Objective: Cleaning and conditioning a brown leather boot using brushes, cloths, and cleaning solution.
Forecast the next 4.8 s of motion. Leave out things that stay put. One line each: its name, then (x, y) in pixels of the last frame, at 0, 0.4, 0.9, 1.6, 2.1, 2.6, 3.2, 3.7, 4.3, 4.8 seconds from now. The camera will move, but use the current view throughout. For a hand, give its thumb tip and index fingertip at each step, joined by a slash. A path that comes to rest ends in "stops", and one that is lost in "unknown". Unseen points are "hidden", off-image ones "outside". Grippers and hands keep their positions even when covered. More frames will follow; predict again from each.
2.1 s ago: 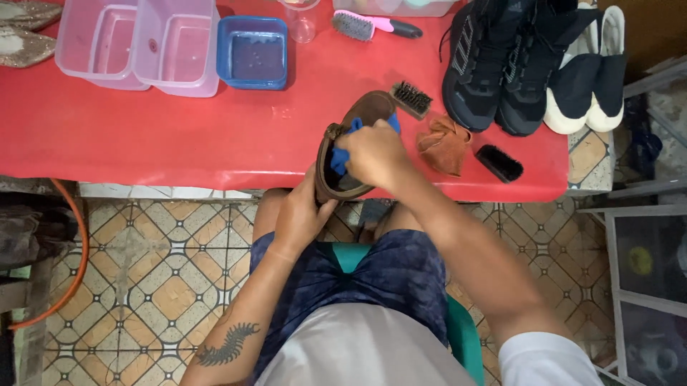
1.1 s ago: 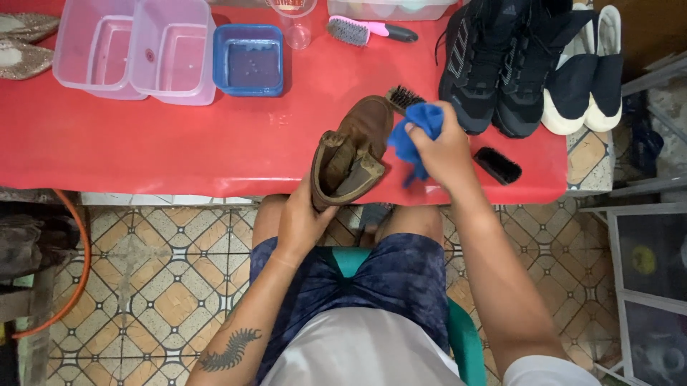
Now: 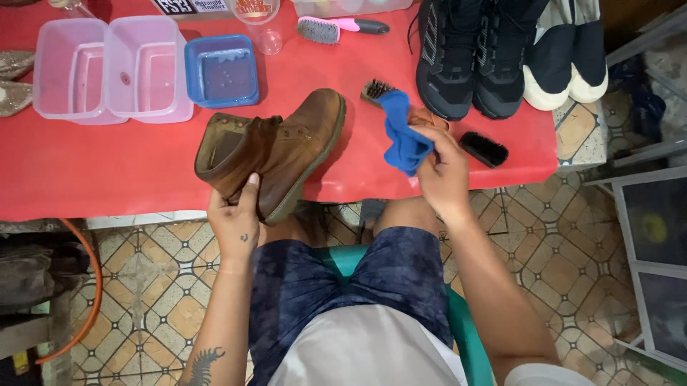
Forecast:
brown leather boot: (277, 150) (270, 152) (310, 183) (312, 213) (349, 208) (359, 228) (371, 244) (375, 261) (366, 282) (309, 302)
blue cloth: (404, 134) (372, 144) (385, 145) stops
left hand: (252, 177)/(241, 168) (233, 179)/(222, 162) (242, 183)/(243, 163) (235, 197)/(237, 193) (292, 259)/(269, 210) (297, 277)/(278, 227) (301, 299)/(282, 249) (303, 322)/(284, 272) (295, 360)/(269, 295) (293, 344)/(278, 295)
right hand: (421, 150)/(411, 128) (374, 163)/(393, 123) (407, 196)/(401, 173) (401, 227)/(400, 199) (447, 263)/(449, 224) (478, 291)/(467, 252) (500, 302)/(487, 263) (514, 313)/(493, 270) (515, 336)/(491, 277) (449, 364)/(426, 318)

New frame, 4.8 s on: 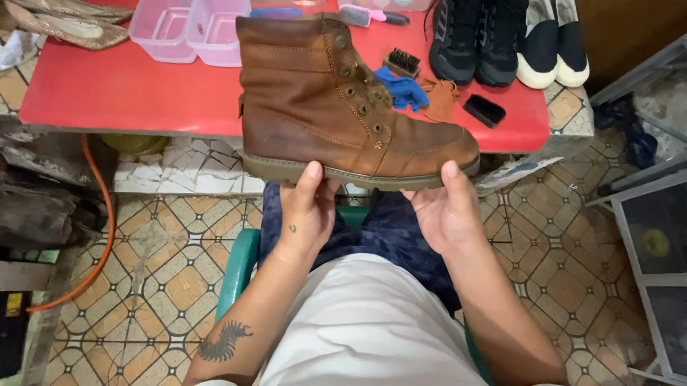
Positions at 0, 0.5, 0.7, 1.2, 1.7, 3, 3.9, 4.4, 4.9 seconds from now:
brown leather boot: (338, 113) (340, 113) (346, 119) (363, 124) (359, 132) (397, 166) (404, 179) (419, 213) (416, 214)
left hand: (317, 161)/(307, 141) (326, 169)/(307, 152) (328, 174)/(314, 152) (339, 180)/(320, 145) (352, 196)/(319, 156) (379, 240)/(349, 200) (329, 227)/(331, 206) (339, 262)/(320, 236) (358, 254)/(320, 241)
right hand: (451, 160)/(432, 133) (456, 174)/(479, 126) (467, 179)/(488, 134) (490, 181)/(510, 136) (493, 186)/(523, 129) (538, 235)/(553, 183) (404, 307)/(462, 269) (382, 310)/(430, 288) (408, 311)/(430, 285)

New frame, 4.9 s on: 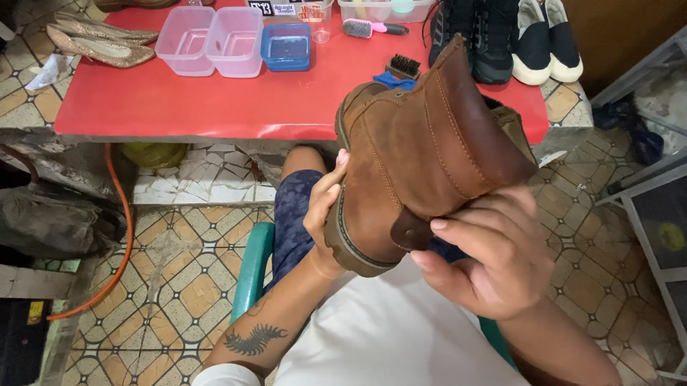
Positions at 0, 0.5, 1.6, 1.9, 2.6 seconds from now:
left hand: (367, 213)/(333, 196) (353, 213)/(349, 206) (358, 221)/(363, 224) (357, 222)/(363, 226) (361, 229)/(369, 230)
right hand: (416, 254)/(435, 229) (489, 186)/(499, 144) (508, 206)/(507, 204) (509, 210)/(507, 205) (520, 216)/(518, 214)

